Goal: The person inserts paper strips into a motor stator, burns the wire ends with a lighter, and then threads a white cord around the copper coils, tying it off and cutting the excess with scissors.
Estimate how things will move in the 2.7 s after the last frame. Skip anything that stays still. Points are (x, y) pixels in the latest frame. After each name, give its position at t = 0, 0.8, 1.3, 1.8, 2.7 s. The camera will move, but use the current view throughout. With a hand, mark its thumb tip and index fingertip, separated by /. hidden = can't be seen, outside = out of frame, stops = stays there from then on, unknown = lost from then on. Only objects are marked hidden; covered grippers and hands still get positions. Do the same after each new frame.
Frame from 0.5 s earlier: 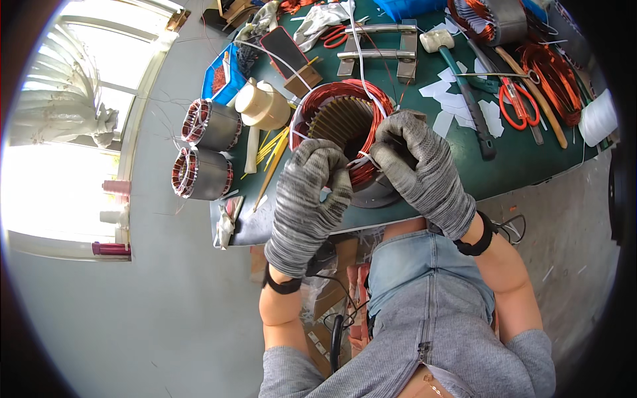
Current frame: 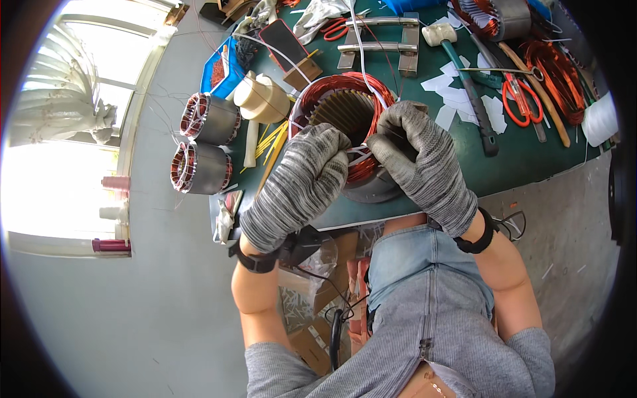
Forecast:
white binding cord: (359, 156) (365, 152) (375, 156) (392, 177) (411, 135)
left hand: (336, 159)/(344, 142) (345, 166)/(352, 146) (365, 171)/(348, 139) (374, 165)/(353, 137) (358, 159)/(345, 136)
right hand: (374, 143)/(382, 129) (379, 149)/(386, 134) (391, 166)/(403, 151) (410, 232)/(390, 223) (451, 133)/(447, 118)

